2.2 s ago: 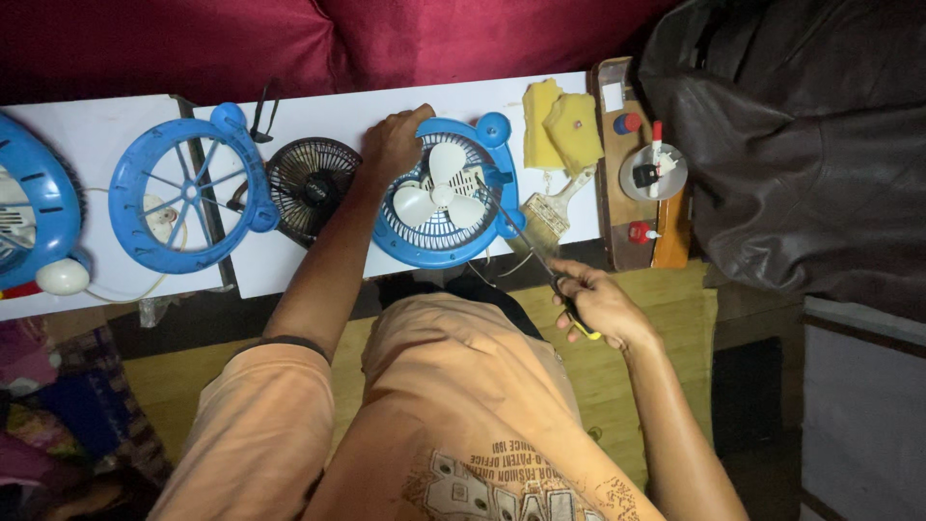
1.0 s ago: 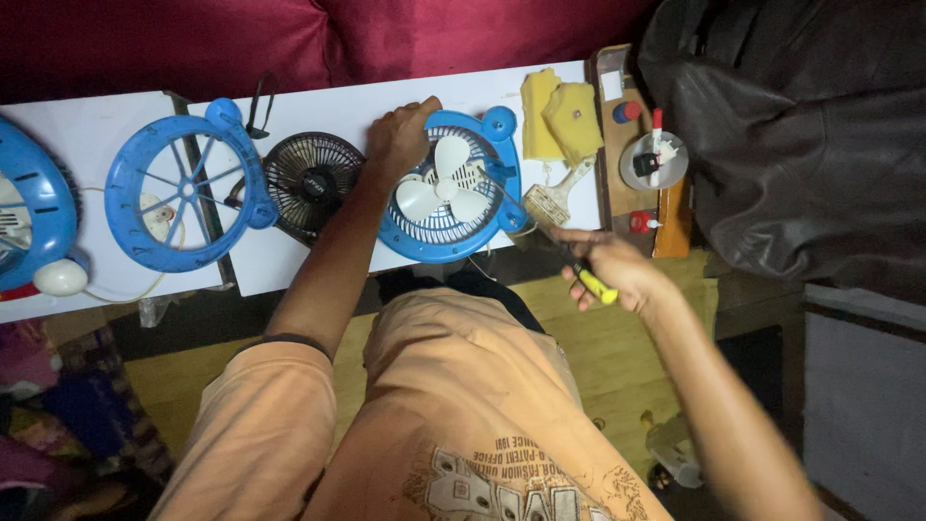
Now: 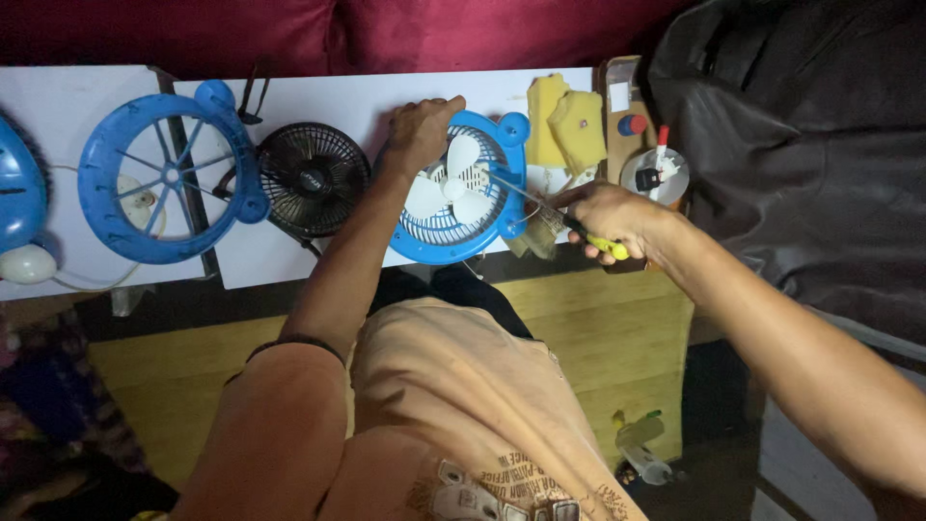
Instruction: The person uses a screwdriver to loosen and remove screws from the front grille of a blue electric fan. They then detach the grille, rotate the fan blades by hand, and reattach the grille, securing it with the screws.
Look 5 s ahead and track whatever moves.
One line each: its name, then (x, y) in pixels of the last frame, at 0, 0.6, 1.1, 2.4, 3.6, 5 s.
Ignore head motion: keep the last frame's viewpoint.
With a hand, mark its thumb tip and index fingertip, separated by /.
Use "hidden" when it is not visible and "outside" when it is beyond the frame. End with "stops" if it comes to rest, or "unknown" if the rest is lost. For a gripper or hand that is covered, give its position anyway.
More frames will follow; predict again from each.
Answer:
screwdriver with black and yellow handle: (560, 217) (544, 204) (564, 215) (567, 195) (564, 207) (575, 195)
left hand: (436, 127)/(457, 110) (436, 126)/(461, 111) (442, 127)/(458, 111) (466, 132)/(469, 117) stops
right hand: (574, 214)/(546, 208) (574, 235)/(572, 237) (588, 244)/(594, 238) (593, 227)/(600, 221) (585, 223)/(574, 210) (593, 194)/(578, 191)

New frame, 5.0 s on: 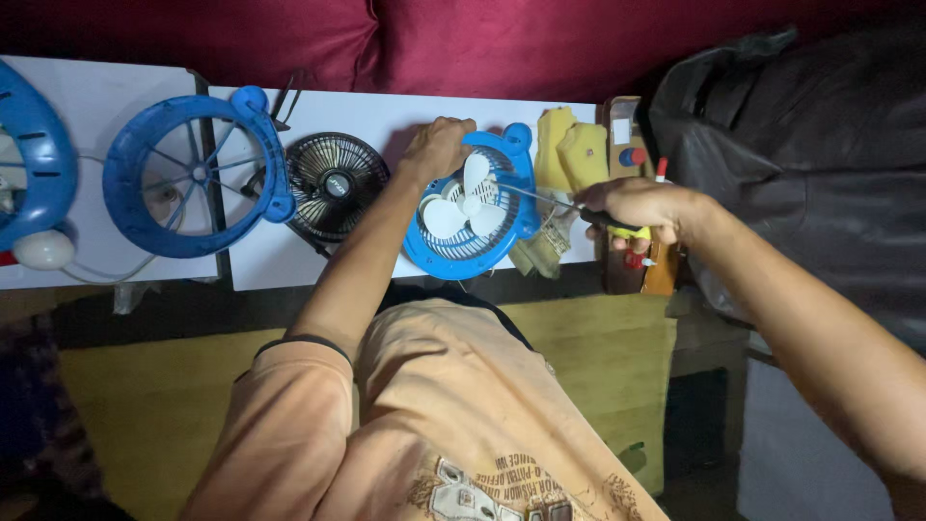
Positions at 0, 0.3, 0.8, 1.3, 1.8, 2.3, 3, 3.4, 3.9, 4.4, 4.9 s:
screwdriver with black and yellow handle: (574, 208) (569, 212) (565, 205) (573, 199) (576, 222) (561, 233) (580, 219) (573, 210) (577, 224) (572, 220) (582, 228)
left hand: (469, 150)/(469, 136) (467, 149)/(469, 133) (468, 150)/(471, 135) (473, 151)/(475, 135) (469, 153)/(472, 134) (478, 153)/(481, 139) (476, 153)/(479, 138) (467, 153)/(473, 135) (467, 154)/(471, 136) (469, 156)/(471, 142) (479, 168)/(463, 147)
right hand: (592, 207)/(576, 205) (588, 217)/(582, 213) (584, 237)/(590, 239) (591, 214)/(606, 204) (592, 220)/(576, 221) (575, 259)/(594, 268) (603, 231)/(618, 233) (594, 223)/(600, 210) (600, 235)/(588, 217) (589, 228)/(589, 234) (596, 245)/(610, 221)

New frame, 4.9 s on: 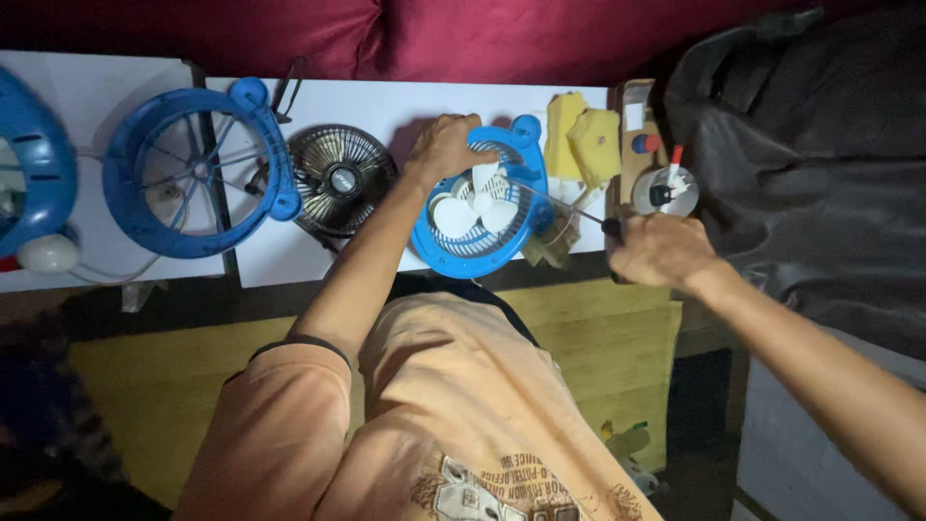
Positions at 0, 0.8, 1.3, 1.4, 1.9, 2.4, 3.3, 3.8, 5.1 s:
screwdriver with black and yellow handle: (596, 221) (580, 222) (589, 213) (586, 208) (578, 223) (574, 228) (578, 219) (579, 220) (573, 159)
left hand: (489, 158)/(472, 136) (470, 142)/(471, 130) (467, 136)/(470, 126) (468, 138)/(469, 127) (472, 141)/(472, 132) (474, 145)/(473, 128) (472, 145)/(473, 133) (471, 147)/(468, 132) (524, 175)/(532, 166)
right hand: (611, 239)/(626, 213) (602, 253)/(619, 254) (613, 222)/(611, 223) (616, 219)/(610, 224) (610, 254)/(596, 219) (599, 228)/(582, 234) (609, 245)/(621, 245) (599, 219)/(594, 209) (593, 145)/(617, 122)

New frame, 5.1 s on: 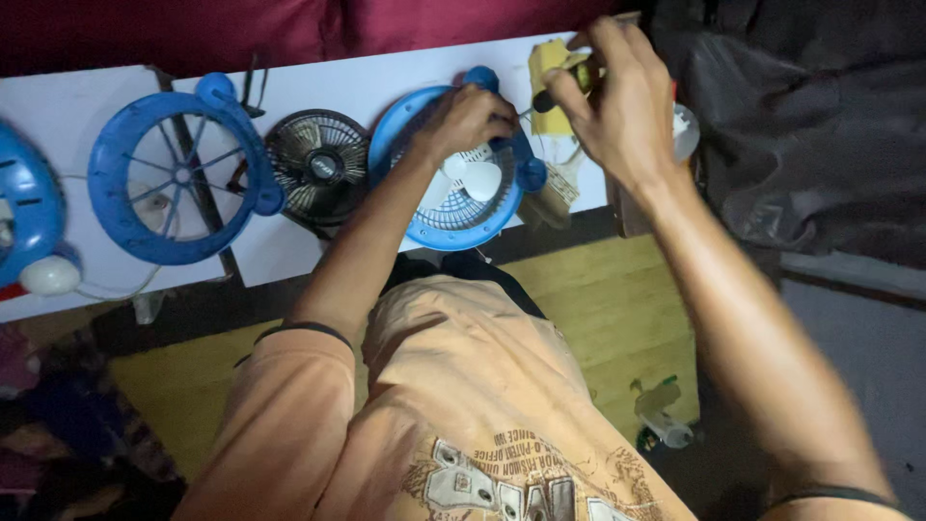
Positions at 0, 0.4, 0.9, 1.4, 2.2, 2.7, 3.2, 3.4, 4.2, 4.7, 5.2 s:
screwdriver with black and yellow handle: (541, 103) (547, 107) (551, 110) (567, 121) (581, 134) (579, 132) (581, 137) (580, 136) (583, 124) (576, 133) (583, 129)
left hand: (510, 133)/(517, 123) (500, 138)/(506, 112) (402, 119)/(397, 98) (391, 125)/(395, 108) (403, 130)/(404, 112) (430, 139)/(402, 129) (405, 130)/(399, 117) stops
right hand: (559, 83)/(581, 53) (566, 92)/(586, 60) (583, 99)/(599, 57) (605, 102)/(614, 80) (630, 121)/(646, 98) (636, 136)/(646, 101) (622, 134)/(639, 107) (620, 131)/(639, 102) (623, 125)/(648, 94) (589, 125)/(626, 99) (627, 127)/(644, 100)

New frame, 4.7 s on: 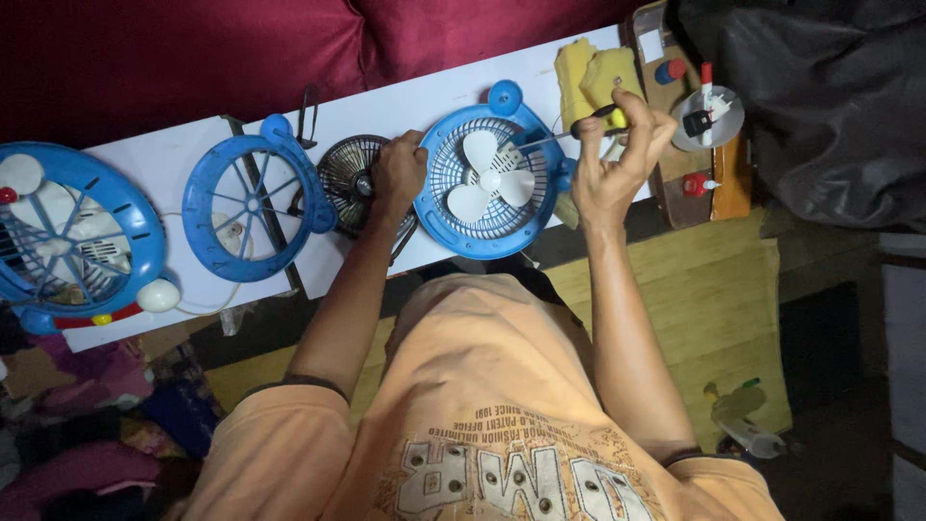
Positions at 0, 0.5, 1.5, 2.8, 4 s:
screwdriver with black and yellow handle: (574, 130) (580, 126) (587, 125) (570, 129) (627, 167)
left hand: (423, 151)/(419, 141) (421, 151)/(416, 139) (437, 145)/(428, 135) (448, 160)/(428, 145) (420, 158)/(417, 141)
right hand: (587, 121)/(622, 89) (623, 117)/(639, 87) (625, 121)/(646, 90) (607, 128)/(623, 87) (685, 208)/(706, 199)

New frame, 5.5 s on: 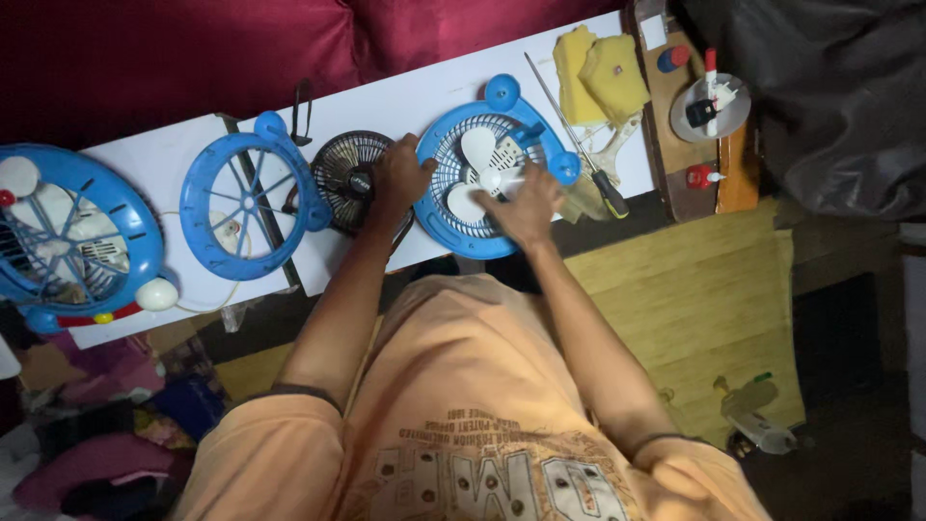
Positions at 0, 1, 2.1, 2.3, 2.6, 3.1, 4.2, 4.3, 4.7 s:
small blue fan with exposed white blades: (488, 179) (483, 197) (482, 197) (480, 197) (479, 198) (482, 204) (470, 180) (470, 178) (486, 180)
left hand: (433, 163)/(415, 149) (449, 173)/(441, 160) (451, 170)/(448, 155) (455, 175)/(452, 162) (458, 171)/(456, 151) (479, 166)/(499, 148) (416, 129)/(409, 108) (405, 156)/(392, 137) (434, 186)/(409, 160)
right hand: (477, 198)/(532, 155) (462, 189)/(525, 149) (481, 163)/(517, 157) (494, 158)/(520, 150) (507, 167)/(516, 160) (517, 160)/(518, 167) (465, 198)/(467, 166) (464, 192)/(468, 163) (479, 185)/(500, 170)

